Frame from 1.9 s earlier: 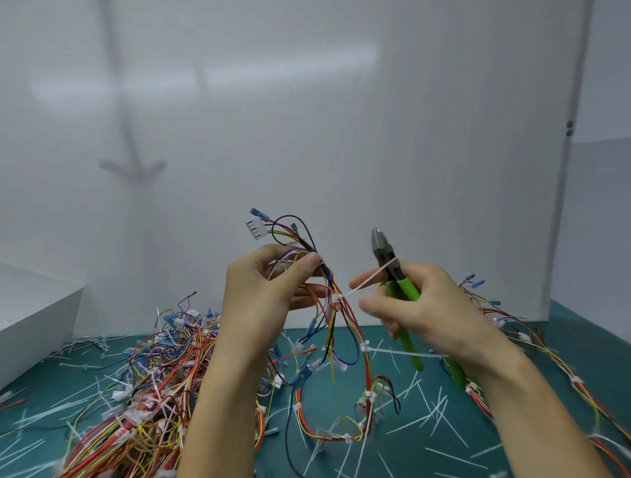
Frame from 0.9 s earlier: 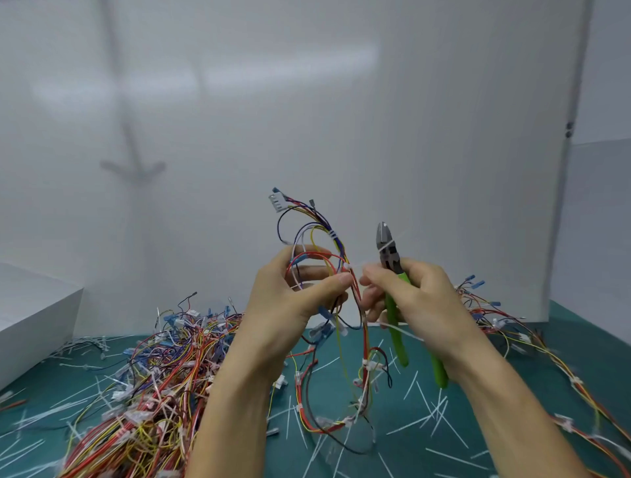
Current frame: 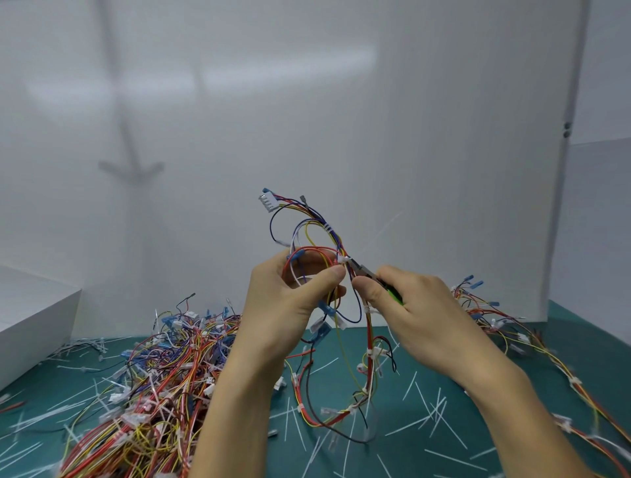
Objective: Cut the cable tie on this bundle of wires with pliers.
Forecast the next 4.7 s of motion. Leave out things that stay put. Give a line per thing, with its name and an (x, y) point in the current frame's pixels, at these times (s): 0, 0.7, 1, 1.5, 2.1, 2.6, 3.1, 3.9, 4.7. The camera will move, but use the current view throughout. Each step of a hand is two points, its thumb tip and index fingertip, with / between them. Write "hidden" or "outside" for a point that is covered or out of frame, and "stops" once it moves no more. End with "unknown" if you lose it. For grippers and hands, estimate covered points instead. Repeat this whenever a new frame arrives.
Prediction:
multicolored wire harness with cable ties: (368, 320) (368, 319) (369, 320) (367, 321) (349, 314) (345, 315) (340, 313) (349, 306) (350, 315)
green-handled cutting pliers: (391, 293) (394, 290) (394, 292) (393, 293) (390, 302) (375, 293) (383, 303) (389, 295) (365, 276)
left hand: (343, 268)/(339, 258) (342, 265)/(341, 259) (343, 268)/(342, 259) (344, 269)/(344, 260) (333, 267)/(328, 250) (305, 247)/(300, 247) (286, 244)/(285, 252) (299, 240)/(301, 247) (341, 259)/(352, 278)
right hand: (359, 279)/(377, 305) (359, 274)/(379, 307) (359, 274)/(384, 313) (357, 274)/(386, 319) (378, 251)/(363, 314) (363, 284)/(371, 328) (348, 294)/(378, 319) (357, 283)/(382, 318) (358, 273)/(376, 316)

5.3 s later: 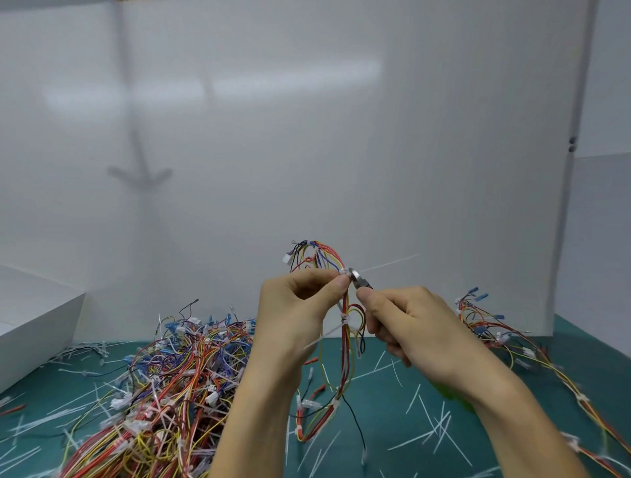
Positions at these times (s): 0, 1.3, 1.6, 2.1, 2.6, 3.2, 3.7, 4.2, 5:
multicolored wire harness with cable ties: (345, 323) (348, 317) (339, 323) (344, 322) (347, 323) (352, 315) (349, 298) (369, 286) (366, 320)
green-handled cutting pliers: (367, 288) (379, 283) (372, 303) (373, 305) (356, 291) (360, 284) (395, 315) (409, 293) (411, 294)
left hand: (347, 278)/(351, 279) (330, 266)/(316, 250) (330, 268)/(310, 257) (333, 271)/(313, 256) (337, 274)/(325, 256) (343, 275)/(326, 242) (332, 261)/(314, 237) (340, 273)/(321, 270) (370, 311)/(372, 318)
right hand: (358, 285)/(373, 334) (363, 272)/(364, 317) (355, 290)/(365, 319) (361, 292)/(369, 322) (357, 289)/(374, 334) (361, 278)/(370, 335) (368, 269)/(365, 314) (367, 285)/(373, 294) (374, 267)/(371, 292)

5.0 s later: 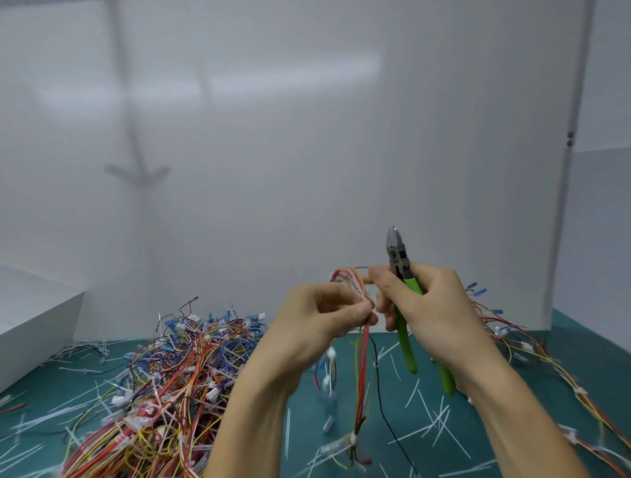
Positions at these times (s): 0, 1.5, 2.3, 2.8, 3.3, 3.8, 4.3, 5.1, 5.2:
multicolored wire harness with cable ties: (365, 315) (338, 319) (337, 320) (341, 321) (321, 318) (344, 309) (386, 294) (389, 341) (402, 362)
green-handled cutting pliers: (409, 289) (382, 309) (383, 309) (386, 311) (386, 318) (385, 296) (427, 280) (425, 294) (425, 296)
left hand: (368, 307)/(370, 314) (336, 292)/(345, 294) (337, 290)/(345, 292) (344, 292)/(348, 291) (321, 279)/(331, 280) (341, 267)/(361, 275) (373, 352)/(371, 336) (348, 293)/(356, 298) (335, 289)/(342, 289)
right hand: (372, 263)/(369, 288) (351, 308)/(384, 315) (349, 303)/(393, 318) (354, 296)/(387, 327) (347, 294)/(348, 328) (340, 299)/(350, 310) (392, 262)/(395, 272) (402, 269)/(395, 286) (402, 256)/(393, 287)

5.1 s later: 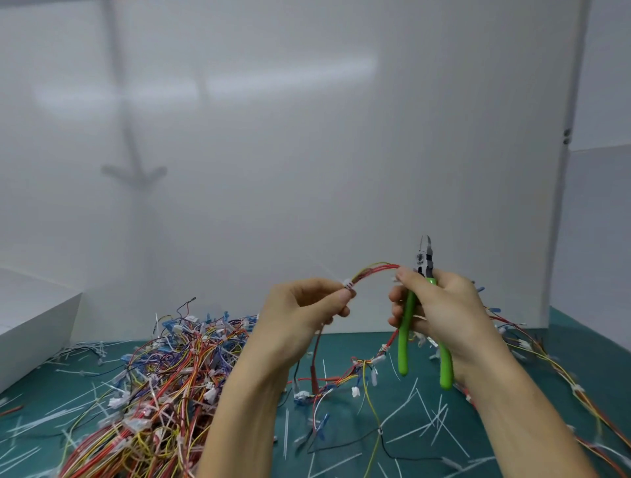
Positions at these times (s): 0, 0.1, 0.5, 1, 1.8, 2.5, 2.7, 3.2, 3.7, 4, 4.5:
multicolored wire harness with cable ties: (386, 340) (400, 361) (410, 376) (410, 392) (399, 404) (402, 394) (413, 379) (381, 361) (370, 310) (365, 339) (372, 339)
green-handled cutting pliers: (422, 293) (423, 295) (391, 308) (395, 313) (394, 323) (398, 310) (386, 295) (411, 331) (394, 347) (390, 323) (411, 290)
left hand: (346, 293)/(353, 297) (333, 288)/(339, 289) (336, 295)/(341, 297) (342, 298)/(348, 309) (337, 296)/(340, 303) (329, 294)/(327, 307) (304, 285)/(312, 297) (298, 272)/(314, 269) (284, 270)/(292, 265) (282, 293)/(286, 277) (352, 303)/(325, 316)
right hand: (399, 268)/(392, 285) (399, 255)/(391, 286) (358, 303)/(386, 318) (361, 317)/(381, 325) (356, 329)/(384, 335) (367, 300)/(389, 329) (370, 282)/(388, 331) (358, 309)/(384, 343) (363, 381)/(388, 369) (357, 340)/(369, 332) (374, 276)/(389, 279)

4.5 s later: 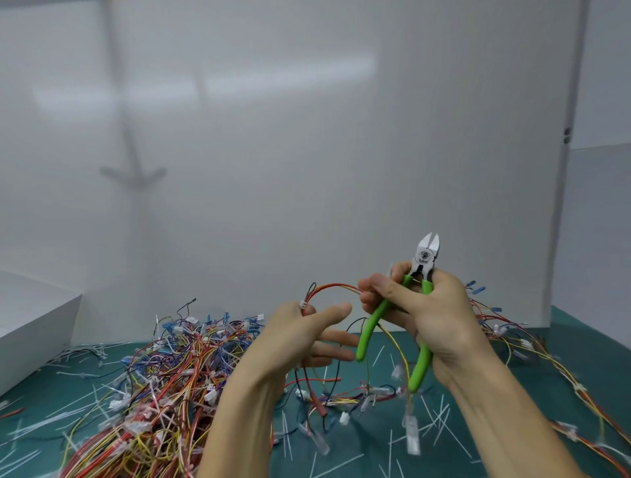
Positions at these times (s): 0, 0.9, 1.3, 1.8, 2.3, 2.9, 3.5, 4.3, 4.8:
multicolored wire harness with cable ties: (373, 340) (353, 350) (354, 352) (349, 354) (354, 356) (356, 357) (357, 359) (371, 356) (370, 347)
green-handled cutting pliers: (412, 291) (363, 308) (357, 311) (359, 311) (364, 311) (367, 311) (367, 312) (413, 299) (421, 303)
left hand: (353, 304)/(326, 317) (328, 299)/(292, 294) (333, 295)/(294, 291) (337, 299)/(298, 292) (340, 297)/(303, 292) (341, 297)/(304, 291) (342, 300)/(305, 294) (322, 299)/(299, 297) (371, 296)/(373, 353)
right hand: (374, 277)/(390, 280) (339, 301)/(360, 331) (336, 305)/(358, 327) (336, 306)/(359, 327) (340, 306)/(370, 335) (341, 308)/(364, 330) (325, 327)/(370, 335) (372, 265)/(376, 277) (378, 267)/(380, 285)

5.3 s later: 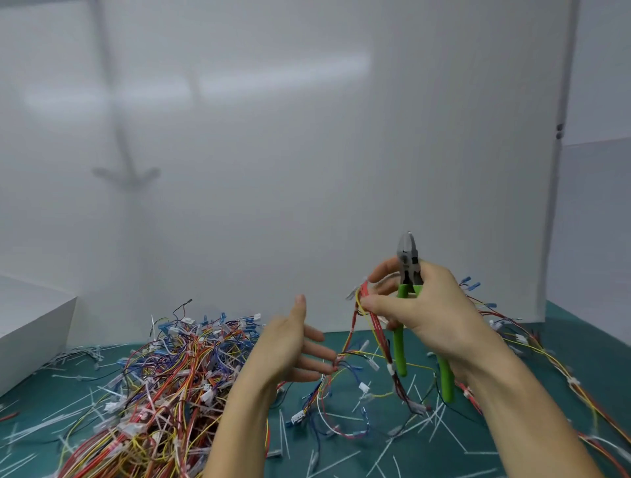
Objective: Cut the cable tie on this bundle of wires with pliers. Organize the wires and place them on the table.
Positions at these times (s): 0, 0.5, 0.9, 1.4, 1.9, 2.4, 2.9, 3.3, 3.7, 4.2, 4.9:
multicolored wire harness with cable ties: (355, 330) (336, 354) (313, 335) (301, 341) (292, 342) (352, 353) (403, 340) (432, 345) (444, 344) (458, 355) (455, 356)
green-handled cutting pliers: (412, 294) (380, 355) (406, 301) (419, 404) (403, 435) (407, 416) stops
red and yellow wire harness: (268, 404) (268, 404) (268, 404) (268, 404) (268, 404) (268, 404) (268, 404) (268, 404) (268, 404) (316, 405) (233, 348)
left hand: (303, 292)/(326, 339) (327, 318)/(330, 314) (312, 325)/(324, 281) (278, 327)/(307, 262) (268, 320)/(304, 257) (323, 350)/(384, 337) (322, 285)/(326, 283) (336, 301)/(340, 304) (331, 280)/(336, 283) (312, 411)/(304, 413) (224, 371)/(214, 332)
right hand: (359, 302)/(368, 283) (339, 394)/(343, 381) (368, 267)/(375, 301) (405, 359)/(414, 348) (379, 385)/(397, 372) (359, 302)/(356, 299) (394, 252)/(399, 235) (422, 227)/(429, 213) (418, 234)/(415, 224) (449, 223)/(451, 218) (435, 225)/(433, 221)

